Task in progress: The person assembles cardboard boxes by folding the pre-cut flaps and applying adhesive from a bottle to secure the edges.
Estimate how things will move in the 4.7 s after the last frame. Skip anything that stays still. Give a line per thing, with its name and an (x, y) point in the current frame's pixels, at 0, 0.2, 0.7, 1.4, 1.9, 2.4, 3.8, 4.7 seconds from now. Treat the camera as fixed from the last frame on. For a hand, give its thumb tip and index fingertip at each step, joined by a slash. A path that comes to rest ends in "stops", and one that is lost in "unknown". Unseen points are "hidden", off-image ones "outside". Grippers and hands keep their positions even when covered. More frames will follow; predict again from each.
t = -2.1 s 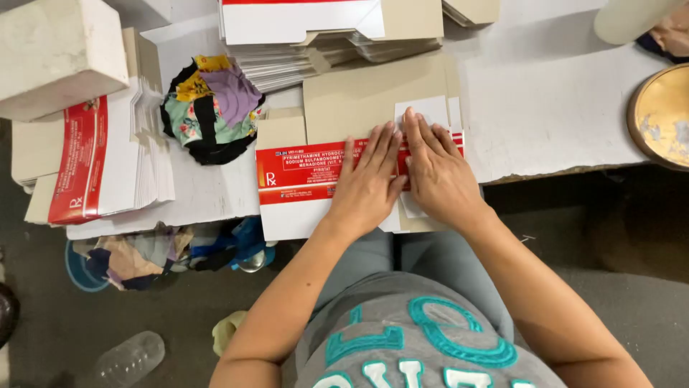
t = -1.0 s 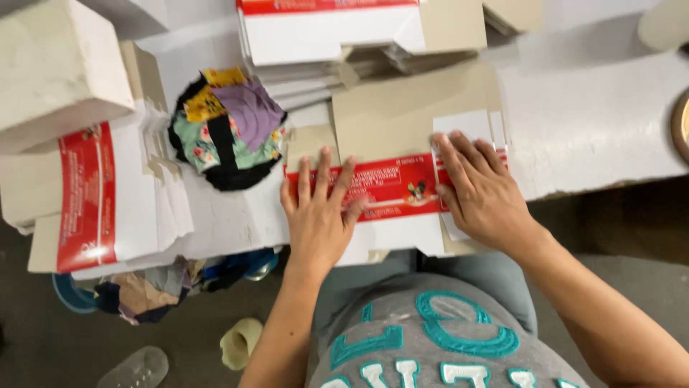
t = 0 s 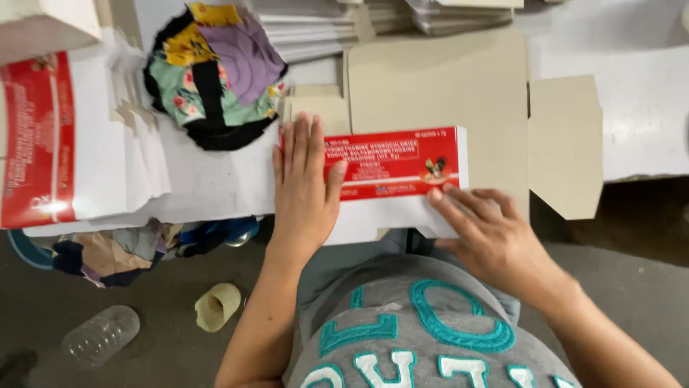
red and white flat carton: (425, 140) (437, 130) (442, 123) (425, 133) (421, 120) (411, 124) (415, 131) (404, 133)
left hand: (338, 160)/(313, 116) (359, 161)/(319, 117) (363, 159)/(327, 108) (439, 140)/(432, 114) (435, 137)/(428, 116) (438, 136)/(432, 115) (435, 136)/(429, 118) (435, 145)/(432, 132)
right hand: (447, 242)/(437, 192) (453, 187)/(474, 122) (449, 204)/(488, 110) (563, 164)/(657, 116) (453, 190)/(477, 129) (435, 181)/(456, 122) (475, 223)/(490, 179) (469, 162)/(474, 118)

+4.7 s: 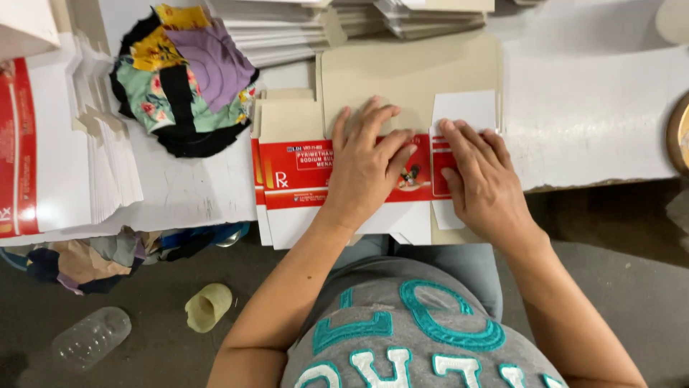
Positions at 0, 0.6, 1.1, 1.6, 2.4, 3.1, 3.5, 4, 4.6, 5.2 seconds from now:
red and white flat carton: (382, 140) (378, 137) (377, 135) (377, 139) (385, 143) (384, 175) hidden hidden hidden hidden
red and white flat carton: outside outside outside outside outside (403, 38) (405, 144) (410, 140) (412, 136) (381, 157)
left hand: (414, 151)/(410, 138) (424, 166)/(409, 132) (422, 159)/(422, 118) (419, 160)/(422, 119) (439, 194)/(432, 151) (435, 189)/(421, 111) (317, 159)/(297, 100) (320, 153)/(275, 102) (347, 169)/(305, 111) (404, 153)/(401, 128)
right hand: (447, 168)/(449, 125) (404, 210)/(454, 116) (406, 202)/(453, 112) (403, 205)/(450, 115) (451, 170)/(464, 115) (438, 131)/(428, 85) (432, 203)/(459, 128) (420, 217)/(456, 125) (425, 220)/(461, 123) (411, 223)/(446, 133)

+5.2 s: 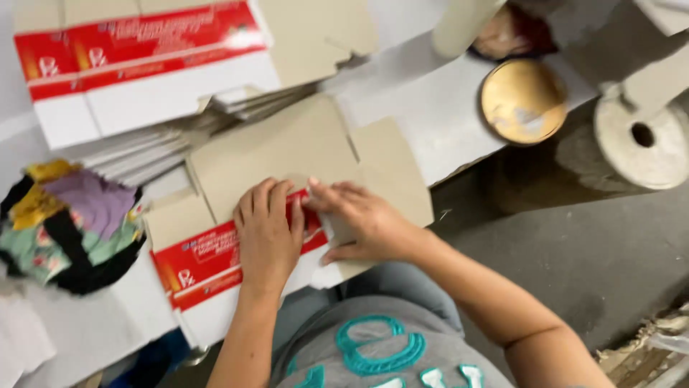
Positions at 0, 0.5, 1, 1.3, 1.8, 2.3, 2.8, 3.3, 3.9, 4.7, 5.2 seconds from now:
red and white flat carton: (285, 213) (284, 205) (293, 198) (289, 195) (281, 195) (276, 198) (282, 198) (280, 198) (276, 209) (278, 199) (278, 199)
left hand: (299, 204)/(288, 185) (300, 198)/(285, 186) (308, 194)/(294, 184) (310, 192)/(299, 178) (306, 194)/(297, 180) (305, 196)/(294, 180) (305, 196)/(295, 183) (301, 196)/(295, 183) (303, 200)/(290, 178) (317, 199)/(299, 185) (325, 202)/(300, 182)
right hand: (327, 265)/(315, 181) (504, 126)/(541, 89) (508, 128)/(522, 106) (418, 186)/(415, 144) (322, 228)/(311, 181) (317, 230)/(309, 184) (340, 274)/(330, 227) (342, 287)/(337, 240) (398, 207)/(412, 152) (326, 260)/(327, 167) (328, 268)/(322, 168)

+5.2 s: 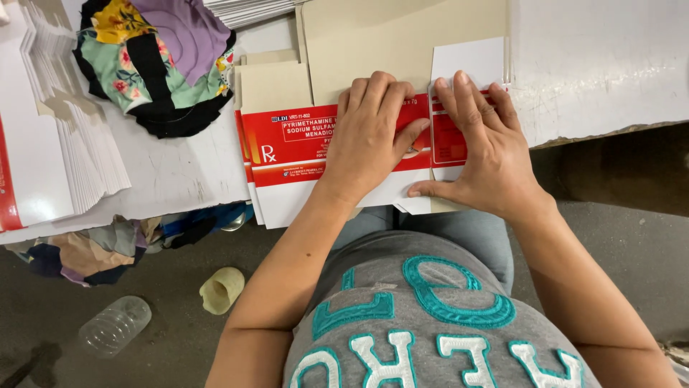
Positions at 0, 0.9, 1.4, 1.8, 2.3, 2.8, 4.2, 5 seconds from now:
red and white flat carton: (377, 106) (381, 105) (382, 104) (382, 98) (385, 110) (379, 125) hidden hidden
red and white flat carton: outside outside outside outside outside outside (411, 104) (401, 112)
left hand: (431, 125)/(409, 93) (444, 169)/(439, 99) (446, 174)/(431, 121) (435, 183)/(432, 171) (450, 166)/(448, 101) (445, 167)/(443, 102) (341, 130)/(314, 70) (411, 115)/(394, 102)
right hand: (408, 201)/(460, 78) (458, 136)/(480, 72) (457, 132)/(477, 70) (455, 128)/(478, 66) (458, 132)/(494, 50) (458, 8)/outside (413, 188)/(457, 83) outside

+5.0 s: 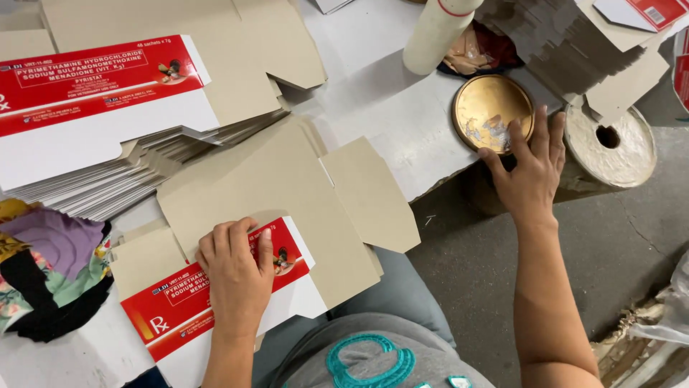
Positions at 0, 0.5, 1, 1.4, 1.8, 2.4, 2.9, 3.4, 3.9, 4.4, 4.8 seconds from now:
red and white flat carton: (264, 232) (272, 232) (254, 224) (248, 224) (250, 225) (253, 224) stops
left hand: (270, 233)/(254, 227) (277, 227)/(263, 215) (269, 223)/(256, 216) (264, 224)/(253, 216) (265, 224)/(253, 217) (267, 224)/(253, 218) (269, 224)/(255, 218) (267, 227)/(253, 219) (267, 227)/(254, 221) (264, 225)/(250, 218) (253, 227)/(250, 221)
right hand: (482, 154)/(513, 126) (472, 157)/(482, 134) (293, 274)/(283, 211) (289, 269)/(280, 209) (291, 278)/(285, 215) (316, 314)/(309, 259) (310, 308)/(303, 260) (302, 266)/(290, 220) (294, 262)/(283, 220) (311, 296)/(294, 251) (381, 200)/(397, 153)

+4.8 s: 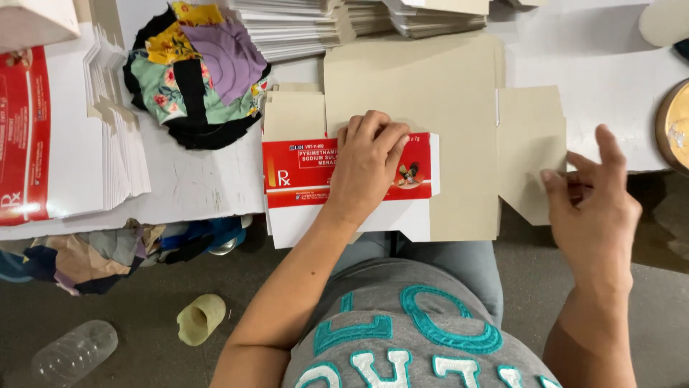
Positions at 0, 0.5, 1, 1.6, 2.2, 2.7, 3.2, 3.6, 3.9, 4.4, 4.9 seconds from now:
red and white flat carton: (401, 138) (385, 144) (382, 140) (378, 141) (393, 156) (393, 156) (393, 156) (394, 163) (388, 161) hidden hidden
stack of folded red and white cartons: hidden (392, 150) (392, 150) (392, 150) (392, 150) (392, 150) (392, 150) (392, 165) (385, 164) (412, 130) (478, 185)
left hand: (407, 140)/(405, 133) (408, 148)/(403, 140) (422, 162)/(405, 139) (433, 186)/(433, 133) (454, 209)/(448, 131) (447, 211)/(440, 134) (447, 211)/(442, 129) (299, 181)/(270, 147) (297, 221)/(256, 192) (274, 223)/(265, 199) (305, 204)/(269, 162)
right hand: (550, 173)/(606, 130) (443, 165)/(449, 130) (405, 219)/(471, 116) (434, 173)/(470, 110) (633, 115)/outside unknown

